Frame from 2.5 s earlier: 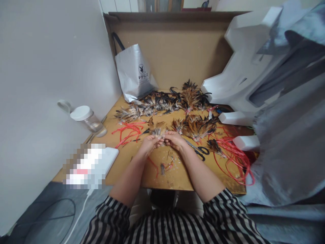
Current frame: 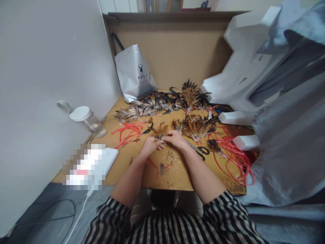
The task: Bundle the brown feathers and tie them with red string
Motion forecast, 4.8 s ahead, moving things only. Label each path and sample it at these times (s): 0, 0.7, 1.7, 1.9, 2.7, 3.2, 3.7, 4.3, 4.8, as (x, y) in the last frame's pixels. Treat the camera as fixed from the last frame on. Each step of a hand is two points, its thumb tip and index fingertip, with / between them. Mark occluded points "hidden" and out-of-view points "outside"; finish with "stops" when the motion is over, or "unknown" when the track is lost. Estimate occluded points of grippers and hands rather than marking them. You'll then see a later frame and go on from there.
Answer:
bunch of brown feathers: (160, 131) (160, 131) (163, 130) (161, 129) (147, 123) (147, 124) (148, 123) (155, 127) (160, 130)
left hand: (165, 141)/(165, 143) (165, 143)/(165, 145) (163, 140)/(163, 143) (162, 140)/(162, 142) (151, 129)/(152, 131) (153, 131)/(155, 133) (154, 131)/(155, 131) (161, 136)/(162, 137) (161, 139)/(162, 138)
right hand: (162, 138)/(165, 140) (160, 139)/(161, 141) (160, 136)/(162, 138) (159, 136)/(161, 138) (164, 133)/(163, 135) (158, 142)/(161, 142) (162, 139)/(162, 141) (166, 130)/(166, 132) (163, 132)/(163, 133)

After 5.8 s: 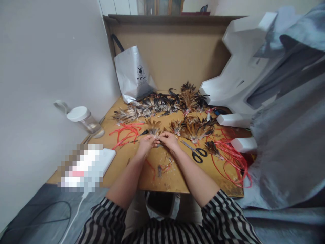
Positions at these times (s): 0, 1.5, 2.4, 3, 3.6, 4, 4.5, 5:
bunch of brown feathers: (153, 129) (153, 129) (156, 129) (156, 130) (156, 130) (156, 130) (157, 129) (160, 129)
left hand: (158, 137)/(157, 138) (157, 137)/(156, 139) (159, 138)/(158, 140) (159, 138)/(158, 140) (158, 138)/(158, 140) (159, 139)/(158, 141) (159, 139)/(159, 142) (163, 141)/(163, 142)

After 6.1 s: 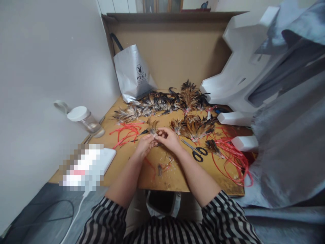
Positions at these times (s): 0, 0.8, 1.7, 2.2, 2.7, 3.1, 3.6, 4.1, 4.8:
bunch of brown feathers: (153, 128) (146, 126) (144, 125) (154, 129) (155, 128) (154, 128) (155, 129) (156, 129) (149, 126)
left hand: (157, 136)/(158, 136) (153, 133)/(154, 134) (148, 131)/(148, 130) (158, 138)/(160, 137) (159, 137)/(159, 139) (158, 137)/(158, 138) (158, 138)/(158, 138) (159, 138)/(159, 139) (155, 134)/(155, 135)
right hand: (157, 137)/(157, 130) (160, 138)/(160, 137) (162, 136)/(162, 137) (159, 135)/(159, 135) (159, 134)/(161, 135) (160, 134)/(161, 135) (160, 133)/(161, 133) (159, 134)/(161, 136) (162, 136)/(162, 137)

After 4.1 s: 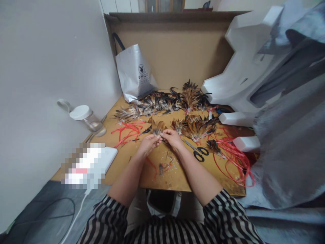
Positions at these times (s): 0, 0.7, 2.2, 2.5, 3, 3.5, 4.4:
bunch of brown feathers: (157, 128) (150, 126) (155, 128) (152, 127) (154, 127) (147, 124) (147, 124)
left hand: (160, 138)/(161, 138) (156, 134)/(157, 134) (160, 137)/(160, 138) (157, 135)/(159, 135) (159, 136)/(161, 136) (152, 130)/(154, 131) (153, 131)/(154, 132)
right hand: (160, 133)/(162, 135) (163, 135)/(163, 137) (160, 133)/(159, 133) (157, 140)/(156, 134) (158, 138)/(160, 135) (167, 132)/(166, 132) (164, 133)/(166, 136)

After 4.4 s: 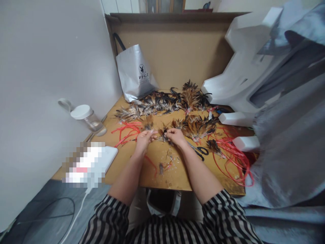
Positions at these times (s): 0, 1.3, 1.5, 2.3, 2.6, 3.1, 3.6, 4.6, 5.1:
bunch of brown feathers: (148, 124) (153, 127) (153, 127) (160, 131) (158, 129) (155, 127) (157, 127) (156, 127) (150, 125)
left hand: (154, 131)/(154, 132) (158, 136)/(160, 136) (158, 136)/(159, 135) (160, 139)/(161, 139) (159, 138)/(160, 138) (160, 136)/(161, 137) (161, 136)/(161, 138) (159, 135)/(159, 138) (155, 133)/(156, 135)
right hand: (165, 133)/(167, 135) (165, 132)/(163, 131) (163, 134)/(162, 133) (163, 134)/(163, 134) (162, 135)/(162, 134) (163, 131)/(162, 132) (161, 132)/(162, 132) (162, 133)/(163, 135) (165, 147)/(167, 147)

